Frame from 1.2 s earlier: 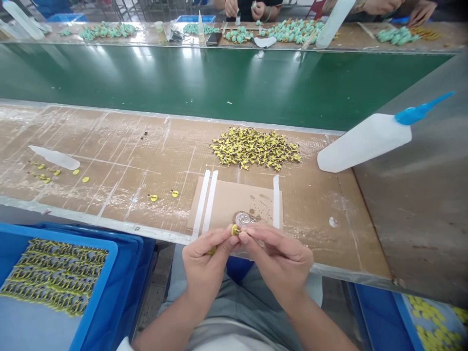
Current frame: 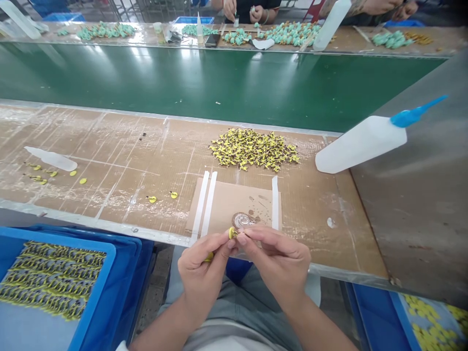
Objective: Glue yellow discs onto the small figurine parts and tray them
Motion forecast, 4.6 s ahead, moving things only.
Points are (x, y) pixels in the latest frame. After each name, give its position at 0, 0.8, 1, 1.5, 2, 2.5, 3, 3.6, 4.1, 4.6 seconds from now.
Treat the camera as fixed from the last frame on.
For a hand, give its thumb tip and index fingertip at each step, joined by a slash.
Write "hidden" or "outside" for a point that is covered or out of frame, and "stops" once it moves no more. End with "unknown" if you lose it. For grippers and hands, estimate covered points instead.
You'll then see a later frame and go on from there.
yellow disc with small figurine attached: (233, 233) (230, 235) (229, 235) (227, 235) (225, 236) (191, 217) (174, 210) (156, 203) stops
bunch of yellow discs: (209, 257) (204, 257) (202, 256) (201, 252) (200, 254) (170, 255) (128, 262) (124, 266) (154, 255) (183, 260)
yellow disc: hidden hidden hidden hidden hidden hidden hidden hidden (154, 265) (180, 268)
left hand: (231, 246)/(232, 235) (229, 248)/(230, 239) (228, 247)/(228, 239) (225, 244)/(220, 231) (226, 246)/(222, 233) (173, 230)/(181, 221) (122, 243)/(127, 238) (117, 247)/(123, 242) (142, 241)/(154, 243) (172, 238)/(178, 256)
right hand: (242, 239)/(247, 234) (240, 239)/(243, 235) (238, 239)/(242, 235) (235, 239)/(239, 234) (233, 240)/(237, 234) (190, 219)/(193, 215) (152, 205)/(152, 204) (149, 217)/(143, 210) (164, 265)/(163, 265) (194, 268)/(186, 269)

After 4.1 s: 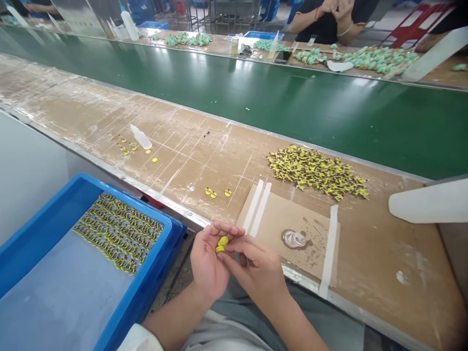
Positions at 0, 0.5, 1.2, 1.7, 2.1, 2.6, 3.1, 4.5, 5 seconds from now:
bunch of yellow discs: (223, 241) (253, 255) (260, 265) (264, 272) (283, 286) (299, 304) (281, 276) hidden (258, 227)
yellow disc: (220, 250) (246, 261) (285, 287) (286, 274) (309, 292) (330, 316) (305, 275) (268, 219) (269, 222)
small yellow and brown figurine: hidden hidden hidden hidden hidden hidden hidden (318, 220) (302, 232)
left hand: (212, 225)/(226, 230) (240, 231)/(252, 250) (284, 271)/(291, 281) (288, 273)/(285, 274) (307, 294)/(312, 291) (324, 325)/(332, 307) (300, 279)/(298, 263) (269, 221)/(264, 212) (270, 224)/(266, 215)
right hand: (224, 253)/(224, 252) (255, 266)/(250, 264) (299, 290)/(294, 283) (297, 292)/(296, 286) (308, 298)/(304, 296) (347, 327)/(326, 319) (325, 283)/(310, 288) (324, 226)/(324, 221) (307, 235)/(309, 232)

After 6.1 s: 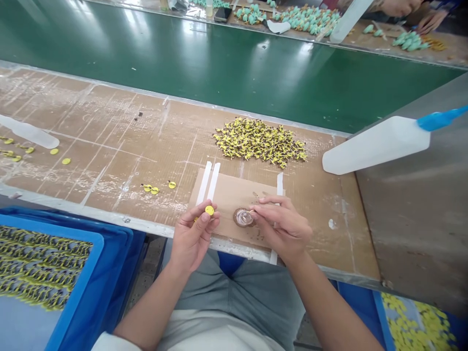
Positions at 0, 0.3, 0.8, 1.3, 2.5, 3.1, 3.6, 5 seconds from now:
bunch of yellow discs: hidden hidden hidden (210, 235) (212, 240) (212, 243) (211, 245) (213, 250)
yellow disc: (209, 210) (209, 211) (209, 210) (228, 223) (233, 227) (233, 229) (237, 230) (240, 234)
small yellow and brown figurine: (248, 212) (243, 211) (245, 211) (249, 223) (236, 226) (237, 228) (239, 229) (242, 234)
left hand: (209, 213)/(207, 203) (209, 213)/(208, 202) (208, 214)/(207, 202) (227, 226)/(227, 215) (232, 229)/(232, 217) (234, 232)/(234, 221) (236, 234)/(232, 231) (240, 240)/(238, 233)
right hand: (254, 215)/(255, 210) (252, 217)/(247, 211) (252, 216)/(250, 211) (256, 224)/(263, 218) (244, 230)/(250, 225) (243, 233)/(248, 228) (246, 236)/(251, 233) (250, 243)/(255, 240)

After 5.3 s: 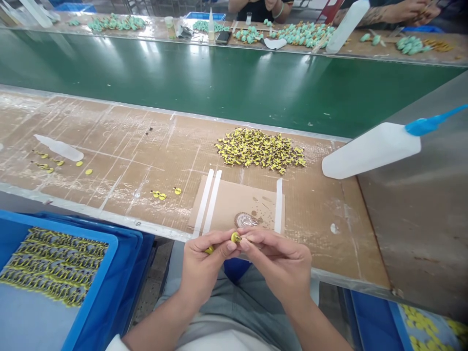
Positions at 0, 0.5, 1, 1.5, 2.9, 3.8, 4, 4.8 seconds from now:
bunch of yellow discs: (210, 250) (209, 250) (205, 254) (199, 256) (146, 247) (143, 249) (150, 248) (203, 262)
yellow disc: (235, 238) (235, 240) (232, 262) (227, 270) (185, 196) (184, 193) stops
small yellow and brown figurine: (238, 238) (238, 240) (234, 258) (229, 265) (186, 194) stops
left hand: (236, 244)/(235, 232) (238, 248)/(234, 237) (236, 265)/(227, 256) (232, 274)/(222, 263) (143, 224)/(153, 214) (139, 225)/(147, 220) (143, 225)/(155, 221) (208, 241)/(214, 236)
right hand: (245, 245)/(248, 243) (245, 245)/(248, 242) (239, 255)/(238, 249) (231, 264)/(231, 259) (181, 199)/(183, 197) (182, 199)/(184, 192) (170, 244)/(166, 239) (221, 253)/(215, 253)

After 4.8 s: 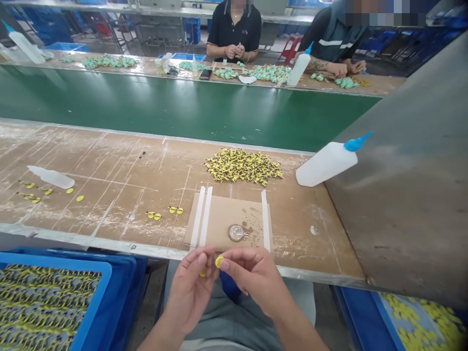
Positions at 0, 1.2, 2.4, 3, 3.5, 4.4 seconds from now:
bunch of yellow discs: (203, 274) (210, 255) hidden hidden hidden hidden
yellow disc: (219, 261) (211, 238) (204, 235) (206, 228) stops
small yellow and brown figurine: hidden hidden hidden (262, 192) (259, 200) (239, 224)
left hand: (205, 253)/(210, 248) (208, 241)/(206, 231) (205, 238)/(200, 227) (206, 231)/(202, 222) stops
right hand: (218, 261)/(213, 263) (257, 206)/(258, 207) (256, 175)/(259, 179) (262, 194)/(262, 197) (262, 201)/(262, 199) (243, 228)/(242, 223)

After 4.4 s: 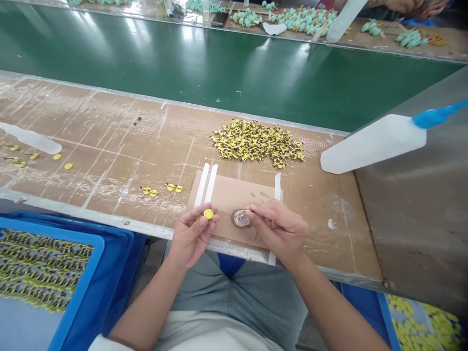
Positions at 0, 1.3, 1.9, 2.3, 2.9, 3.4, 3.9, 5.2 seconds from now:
bunch of yellow discs: hidden hidden (195, 227) hidden hidden hidden hidden (213, 247)
yellow disc: (208, 214) (209, 215) (210, 216) (226, 224) (234, 229) (233, 229) (233, 228) (236, 235)
small yellow and brown figurine: (246, 212) (242, 214) (244, 214) (253, 223) (245, 228) (240, 229) (238, 228) (239, 234)
left hand: (208, 218)/(205, 206) (208, 220)/(208, 207) (211, 222)/(209, 208) (224, 226)/(225, 214) (232, 228)/(237, 218) (230, 228)/(235, 218) (232, 228)/(236, 217) (234, 240)/(235, 227)
right hand: (250, 216)/(250, 212) (250, 218)/(246, 215) (252, 219)/(252, 214) (260, 224)/(269, 216) (252, 231)/(257, 222) (248, 235)/(251, 227) (246, 233)/(250, 226) (246, 242)/(250, 239)

